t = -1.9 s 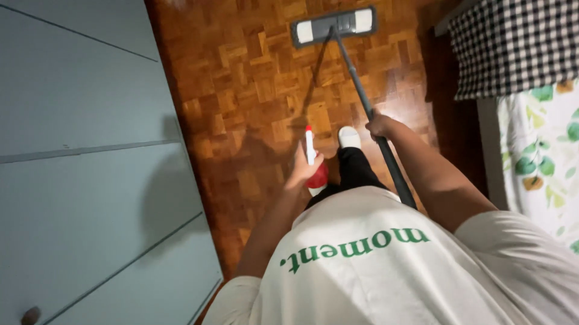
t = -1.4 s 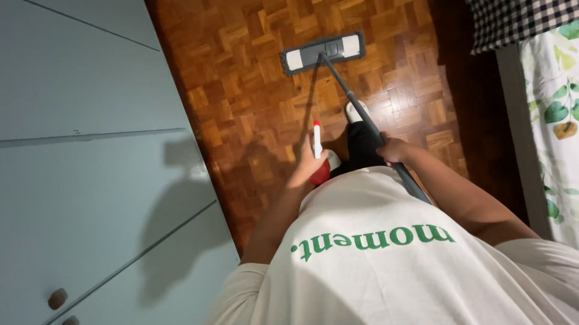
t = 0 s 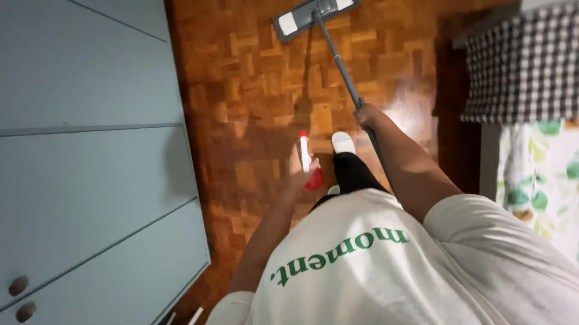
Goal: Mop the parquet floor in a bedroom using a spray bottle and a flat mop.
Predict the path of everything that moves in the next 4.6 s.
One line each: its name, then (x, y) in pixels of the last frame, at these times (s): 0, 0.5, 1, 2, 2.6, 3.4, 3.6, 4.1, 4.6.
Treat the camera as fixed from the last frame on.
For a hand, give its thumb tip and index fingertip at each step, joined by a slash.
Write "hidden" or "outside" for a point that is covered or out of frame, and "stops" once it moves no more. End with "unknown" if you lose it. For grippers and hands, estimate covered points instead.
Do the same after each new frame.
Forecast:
grey flat mop: (337, 59) (373, 144) (398, 188) (438, 226) (424, 140) (451, 214) (454, 241) (457, 255) (452, 242)
red spray bottle with white nozzle: (309, 169) (326, 217) (352, 247) (389, 273) (371, 249) (389, 265) (399, 272) (405, 282) (406, 280)
left hand: (318, 160)/(305, 139) (336, 212)/(331, 188) (361, 241)/(357, 219) (401, 270)/(402, 246) (379, 246)/(380, 221) (402, 262)/(402, 235) (413, 270)/(412, 241) (425, 279)/(420, 255) (425, 278)/(423, 259)
right hand: (356, 113)/(359, 104) (381, 199)/(391, 186) (405, 242)/(412, 227) (441, 280)/(448, 265) (410, 189)/(420, 177) (445, 278)/(452, 263) (455, 303)/(461, 290) (459, 315)/(465, 301) (455, 306)/(461, 293)

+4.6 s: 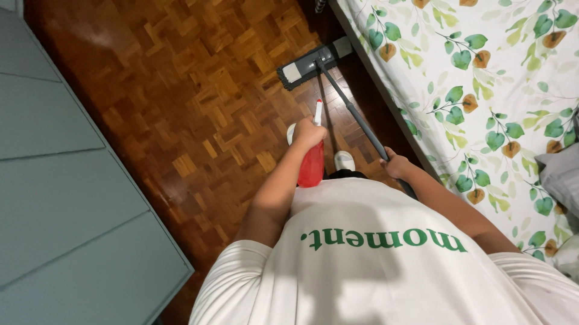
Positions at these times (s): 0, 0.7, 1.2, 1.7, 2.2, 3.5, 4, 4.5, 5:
grey flat mop: (349, 106) (330, 78) (312, 13) (317, 21) (348, 82) (392, 174) (370, 177) (337, 157) (293, 106)
red spray bottle with white nozzle: (313, 152) (281, 131) (281, 129) (303, 109) (307, 163) (364, 244) (359, 247) (335, 228) (304, 220)
left hand: (324, 138)/(319, 126) (291, 117)/(289, 99) (291, 113)/(284, 101) (308, 93)/(301, 80) (315, 150)/(307, 131) (368, 232)/(353, 214) (363, 235)/(349, 221) (336, 216)/(319, 201) (304, 208)/(286, 199)
right hand: (380, 161)/(386, 150) (353, 133)/(361, 122) (346, 76)/(342, 65) (347, 64)/(352, 57) (373, 130)/(380, 122) (433, 218)/(434, 202) (413, 217)/(410, 197) (379, 198)/(378, 179) (327, 142)/(332, 126)

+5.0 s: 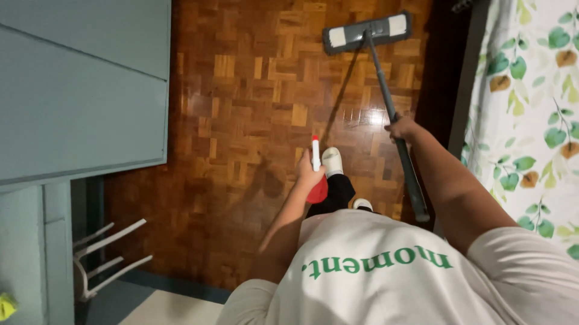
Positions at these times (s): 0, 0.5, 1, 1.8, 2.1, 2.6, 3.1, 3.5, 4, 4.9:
grey flat mop: (380, 73) (377, 69) (376, 135) (385, 161) (381, 156) (369, 141) (340, 114) (318, 93) (292, 48) outside
red spray bottle with white nozzle: (317, 178) (314, 182) (345, 205) (374, 225) (368, 222) (355, 209) (320, 185) (286, 167) (268, 150) (245, 102)
left hand: (326, 167)/(313, 149) (322, 169)/(306, 148) (352, 192)/(337, 175) (379, 212)/(358, 195) (371, 206)/(354, 193) (356, 193)/(343, 182) (325, 170)/(315, 157) (289, 151)/(272, 137) (267, 134)/(258, 126) (240, 90)/(228, 85)
right hand: (385, 126)/(397, 117) (388, 129)/(394, 114) (414, 192)/(414, 171) (431, 211)/(424, 187) (432, 206)/(424, 180) (417, 187)/(412, 168) (379, 161)/(376, 144) (350, 141)/(350, 126) (325, 97)/(326, 80) (263, 2)/outside

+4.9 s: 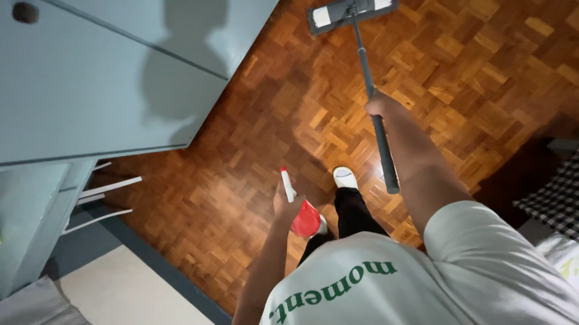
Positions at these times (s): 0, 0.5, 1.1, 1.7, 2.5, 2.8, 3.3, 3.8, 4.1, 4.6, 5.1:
grey flat mop: (362, 52) (341, 119) (320, 183) (309, 142) (286, 48) (284, 53) (298, 110) (310, 172) (313, 188) (325, 216) (335, 234)
red spray bottle with white nozzle: (300, 209) (292, 219) (276, 251) (278, 228) (277, 193) (278, 204) (274, 213) (272, 251) (280, 254) (294, 281) (313, 319)
left hand: (303, 194)/(294, 181) (297, 206)/(290, 193) (281, 238)/(273, 224) (284, 216)/(277, 201) (277, 180)/(264, 167) (281, 188)/(269, 176) (279, 200)/(269, 184) (279, 240)/(269, 224) (285, 243)/(277, 226) (300, 272)/(291, 251) (318, 313)/(305, 285)
right hand: (370, 109)/(374, 95) (366, 190)/(360, 181) (341, 245)/(347, 223) (325, 192)/(333, 182) (305, 100)/(309, 85) (312, 113)/(314, 98) (334, 175)/(329, 143) (334, 230)/(342, 203) (346, 246)/(348, 230) (361, 269)/(364, 248) (374, 286)/(373, 266)

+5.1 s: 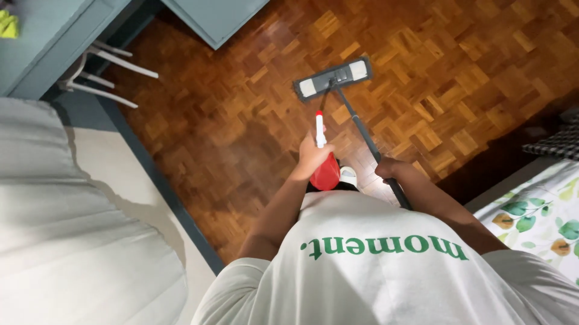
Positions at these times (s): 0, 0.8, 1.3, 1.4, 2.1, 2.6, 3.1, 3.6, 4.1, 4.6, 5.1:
grey flat mop: (355, 118) (344, 113) (335, 116) (333, 116) (325, 114) (323, 82) (325, 6) outside outside (288, 26) (304, 88)
red spray bottle with white nozzle: (324, 162) (303, 160) (281, 158) (277, 156) (262, 151) (255, 135) (264, 92) (270, 72) (262, 78) (230, 104) (232, 99)
left hand: (332, 149)/(323, 128) (312, 146)/(303, 134) (290, 145)/(286, 131) (288, 143)/(283, 126) (272, 144)/(270, 129) (264, 124)/(261, 109) (274, 79)/(270, 67) (277, 61)/(271, 49) (267, 69)/(262, 56) (240, 93)/(237, 79) (241, 94)/(244, 77)
right hand: (382, 172)/(382, 162) (360, 165)/(365, 156) (347, 168)/(353, 161) (342, 172)/(348, 164) (332, 172)/(342, 156) (327, 135)/(337, 123) (330, 60)/(339, 50) (334, 15)/(340, 3) (317, 18)/(323, 3) (288, 65)/(300, 82) (311, 144)/(317, 143)

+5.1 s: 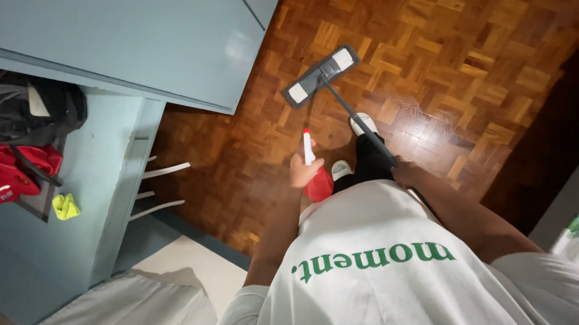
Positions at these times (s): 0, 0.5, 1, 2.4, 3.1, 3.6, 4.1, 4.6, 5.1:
grey flat mop: (355, 116) (340, 87) (312, 40) (383, 144) (408, 218) (403, 191) (402, 135) (404, 84) (416, 11)
red spray bottle with white nozzle: (315, 173) (322, 164) (325, 133) (336, 189) (370, 257) (359, 232) (345, 181) (332, 157) (338, 110)
left hand: (322, 164)/(314, 146) (330, 150)/(320, 134) (329, 118)/(313, 104) (352, 182)/(355, 156) (384, 258)/(391, 233) (374, 232)/(373, 201) (361, 179)/(360, 147) (346, 155)/(337, 127) (353, 104)/(339, 82)
right hand: (393, 168)/(395, 163) (366, 132)/(373, 128) (337, 78)/(344, 70) (395, 203)/(398, 190) (408, 283)/(415, 269) (394, 245)/(402, 230) (390, 189)/(397, 177) (395, 131)/(404, 123) (407, 66)/(415, 57)

